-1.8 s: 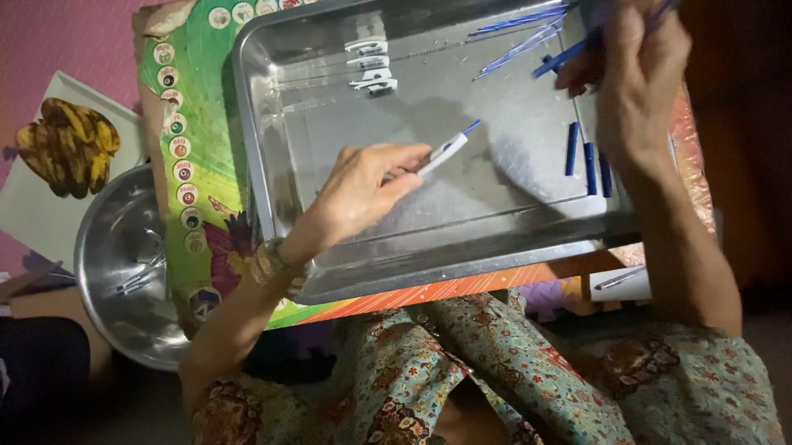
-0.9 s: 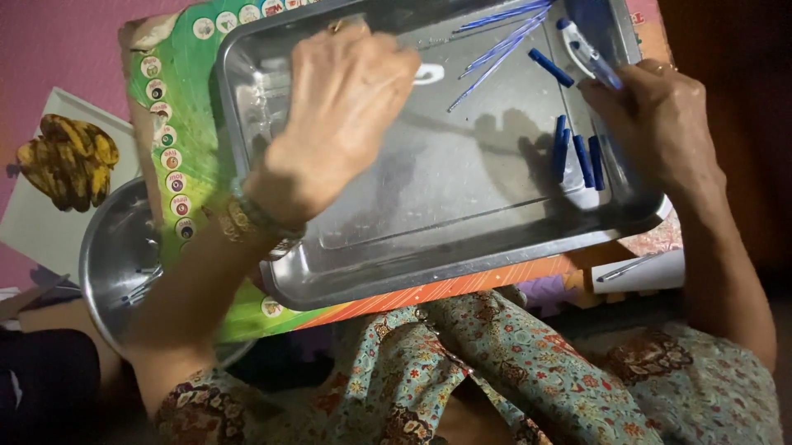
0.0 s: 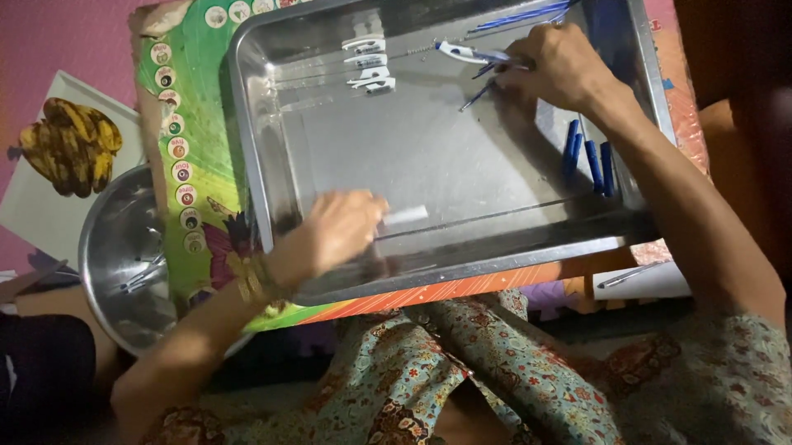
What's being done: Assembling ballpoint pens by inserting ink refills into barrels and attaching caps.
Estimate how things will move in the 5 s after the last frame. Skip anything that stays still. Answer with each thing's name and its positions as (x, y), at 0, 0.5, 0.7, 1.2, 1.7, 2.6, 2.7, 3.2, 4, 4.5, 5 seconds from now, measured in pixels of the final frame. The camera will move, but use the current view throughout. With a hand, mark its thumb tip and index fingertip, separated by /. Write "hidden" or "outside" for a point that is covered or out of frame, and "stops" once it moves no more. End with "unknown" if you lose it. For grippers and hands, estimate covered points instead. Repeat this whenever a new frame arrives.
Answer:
blue and white ballpoint pen: (489, 58) (480, 62) (479, 59) (480, 55) outside (590, 47) (611, 36) (585, 130) (525, 91) (514, 100) (513, 97)
clear pen barrel with white clip: (381, 220) (347, 97) (345, 98) (340, 99) stops
clear pen barrel with white clip: hidden hidden hidden hidden hidden (252, 206) (237, 206) (201, 185) (373, 154) (377, 146) (381, 141)
dark blue pen plunger: hidden hidden hidden hidden hidden hidden hidden (142, 121) (376, 57) stops
blue ink refill: (489, 84) (486, 84) (482, 83) (486, 69) (492, 38) (492, 38) (492, 38) (492, 38) hidden hidden hidden
left hand: (364, 210)/(370, 214) (359, 95)/(363, 85) (444, 98)/(428, 103) (417, 84)/(408, 98) (220, 72)/(215, 44) (246, 188)/(246, 185) (238, 193)/(238, 191) (219, 202)/(213, 159) (370, 169)/(379, 100) (372, 152)/(388, 105) (381, 151)/(388, 102)
right hand: (508, 75)/(506, 62) (500, 69)/(498, 64) (497, 71)/(491, 60) (504, 57)/(503, 49) (579, 17)/(578, 43) (569, 82)/(565, 108) (581, 76)/(569, 119) (528, 135)/(522, 160) (426, 130)/(420, 111) (400, 124)/(412, 110) (388, 127)/(399, 112)

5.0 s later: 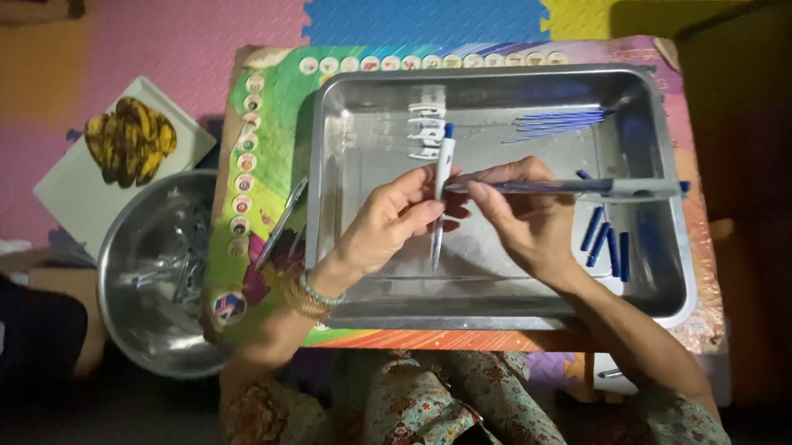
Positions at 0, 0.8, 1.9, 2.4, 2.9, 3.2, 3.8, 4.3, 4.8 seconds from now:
blue and white ballpoint pen: (569, 187) (565, 132) (689, 137) (595, 198) (490, 222) (520, 155) (554, 235) (600, 218) (668, 193)
clear pen barrel with white clip: (441, 195) (457, 214) (457, 194) (441, 182) (434, 135) (417, 148) (394, 174) (398, 162) (398, 162)
clear pen barrel with white clip: (281, 225) (281, 225) (281, 225) hidden hidden hidden hidden hidden (284, 241)
dark blue pen plunger: (448, 131) hidden (604, 163) (577, 186) (556, 204) (546, 212) stops
blue ink refill: hidden hidden (526, 196) (507, 226) (512, 216) (533, 157) (543, 154) stops
left hand: (440, 204)/(452, 165) (458, 215)/(479, 190) (476, 206)/(484, 191) (448, 189)/(463, 168) (453, 127)/(451, 136) (424, 139)/(426, 151) (392, 177)/(396, 176) (368, 157)/(377, 130) (288, 228)/(284, 209)
right hand: (458, 187)/(468, 177) (501, 156)/(482, 139) (647, 144)/(636, 136) (610, 209)/(613, 220) (520, 203)/(517, 205) (562, 157)/(558, 154) (588, 231)/(570, 220) (601, 202)/(585, 209) (637, 218)/(602, 235)

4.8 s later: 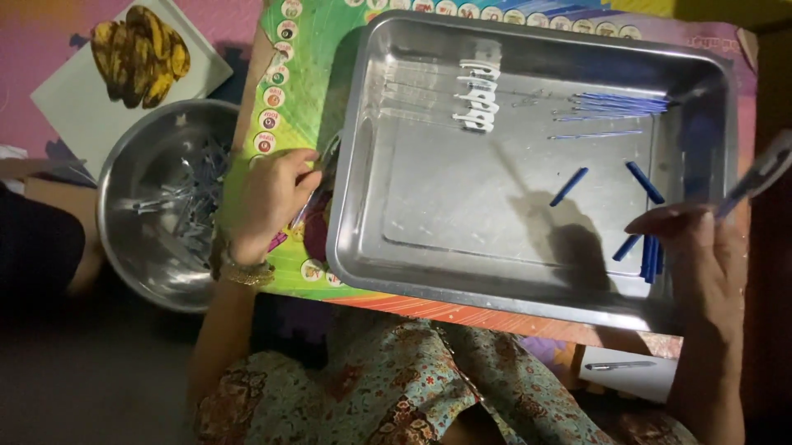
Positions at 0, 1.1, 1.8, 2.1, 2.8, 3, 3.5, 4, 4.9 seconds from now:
blue and white ballpoint pen: (740, 192) (679, 152) (658, 170) (637, 177) (533, 232) (714, 100) (655, 69) (644, 162) (639, 96)
clear pen barrel with white clip: (312, 188) (508, 138) (511, 158) (508, 151) (484, 154) (481, 157) (495, 172) (488, 164) (512, 119)
dark blue pen plunger: hidden (525, 51) (531, 86) (531, 80) (512, 84) (526, 101) (575, 130) (631, 243) (631, 243)
left hand: (315, 176)/(314, 154) (499, 151)/(517, 120) (507, 170)/(519, 136) (503, 169)/(514, 135) (485, 161)/(496, 137) (479, 163)/(497, 145) (483, 184)/(506, 172) (474, 169)/(495, 151) (499, 97)/(511, 100)
right hand: (697, 215)/(651, 229) (553, 149)/(563, 141) (525, 145)/(535, 141) (526, 145)/(532, 144) (503, 174)/(500, 166) (582, 111)/(567, 110) (605, 103)/(592, 108) (648, 191)/(653, 212) (598, 148)/(590, 150)

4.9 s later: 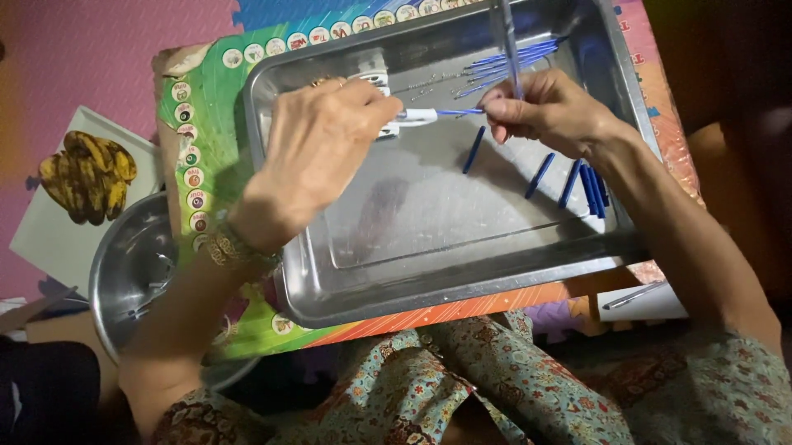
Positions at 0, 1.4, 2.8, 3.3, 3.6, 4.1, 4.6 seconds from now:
blue and white ballpoint pen: (510, 49) (545, 45) (524, 171) (513, 182) (517, 184) (513, 173) (444, 131)
clear pen barrel with white clip: (384, 120) (367, 119) (347, 125) (347, 132) stops
dark blue pen plunger: (473, 150) (473, 150) hidden (543, 141) (517, 140) (533, 181) (533, 181)
blue ink refill: (455, 112) (485, 68) (485, 68) (485, 68) (485, 68) (485, 68) hidden
left hand: (370, 103)/(384, 101) (364, 115)/(376, 113) (354, 142)/(366, 115) (268, 231)/(261, 212) (280, 258)/(271, 229) (265, 247)/(263, 225) (265, 268)/(262, 251)
right hand: (496, 110)/(490, 114) (559, 60)/(558, 44) (559, 147)/(535, 149) (542, 182)/(527, 174) (543, 186)/(530, 175) (541, 178)/(529, 169) (472, 123)/(465, 122)

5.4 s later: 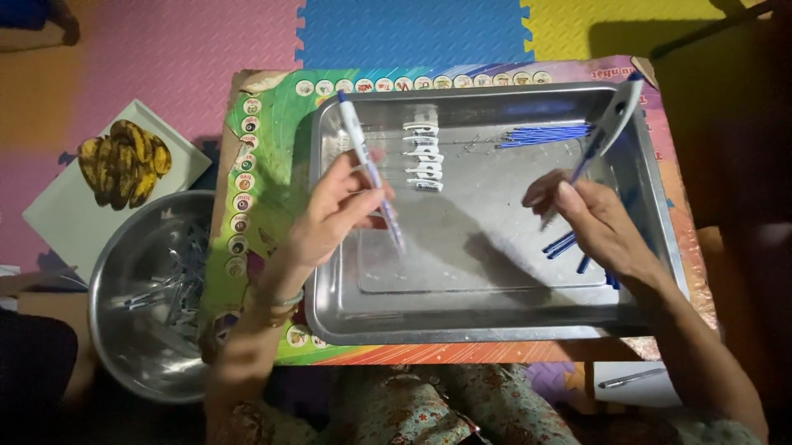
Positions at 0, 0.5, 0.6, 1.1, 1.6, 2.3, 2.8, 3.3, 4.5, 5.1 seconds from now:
blue and white ballpoint pen: (594, 148) (584, 158) (578, 156) (562, 164) (531, 215) (547, 104) (606, 113) (587, 159) (563, 132) (572, 166)
clear pen barrel with white clip: (370, 171) (425, 176) (430, 180) (440, 186) (438, 185) (443, 215) (421, 214) (440, 179) (403, 164) (400, 176)
dark blue pen plunger: (342, 96) (424, 102) (434, 110) (448, 122) (445, 118) (492, 159) (561, 160) (562, 211) stops
blue ink refill: hidden hidden hidden hidden hidden hidden (392, 238) (438, 178) (554, 144) (540, 153)
left hand: (378, 192)/(383, 152) (423, 180)/(434, 152) (430, 187)/(439, 156) (446, 203)/(448, 164) (450, 202)/(447, 169) (447, 230)/(466, 195) (430, 223)/(445, 189) (437, 182)/(453, 172) (397, 151)/(394, 159) (387, 189)/(390, 184)
right hand: (563, 188)/(530, 203) (481, 177)/(485, 165) (482, 168)/(486, 159) (462, 172)/(476, 163) (453, 187)/(459, 182) (505, 136)/(505, 145) (583, 135)/(580, 136) (594, 183)/(599, 187) (577, 143)/(580, 139) (591, 175)/(583, 168)

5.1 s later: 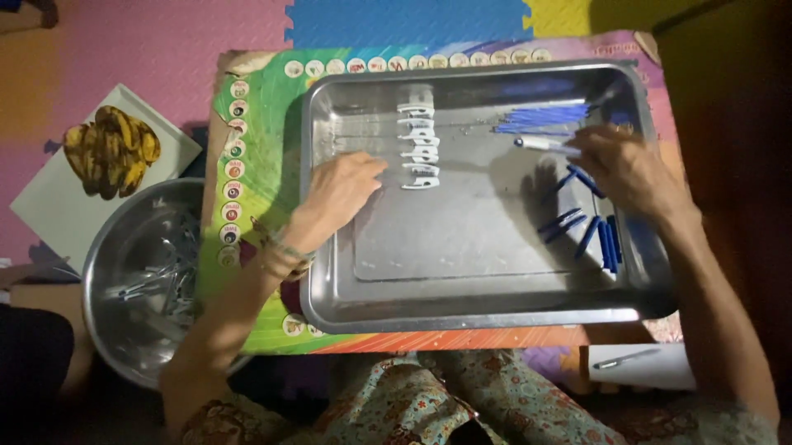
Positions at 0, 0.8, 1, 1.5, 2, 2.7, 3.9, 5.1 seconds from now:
blue and white ballpoint pen: (559, 148) (567, 184) (566, 184) (562, 187) (564, 189) (576, 171) (614, 162) (593, 184)
left hand: (373, 177)/(375, 172) (283, 255)/(280, 226) (291, 263)/(282, 233) (298, 306)/(286, 269) (286, 265)/(268, 235) (278, 253)/(282, 225) (227, 311)/(210, 323) (256, 207)/(247, 185)
right hand: (578, 158)/(570, 150) (575, 195)/(569, 181) (574, 195)/(571, 186) (571, 198)/(570, 192) (572, 199)/(566, 185) (580, 182)/(582, 165) (590, 183)/(587, 179) (573, 203)/(567, 195)

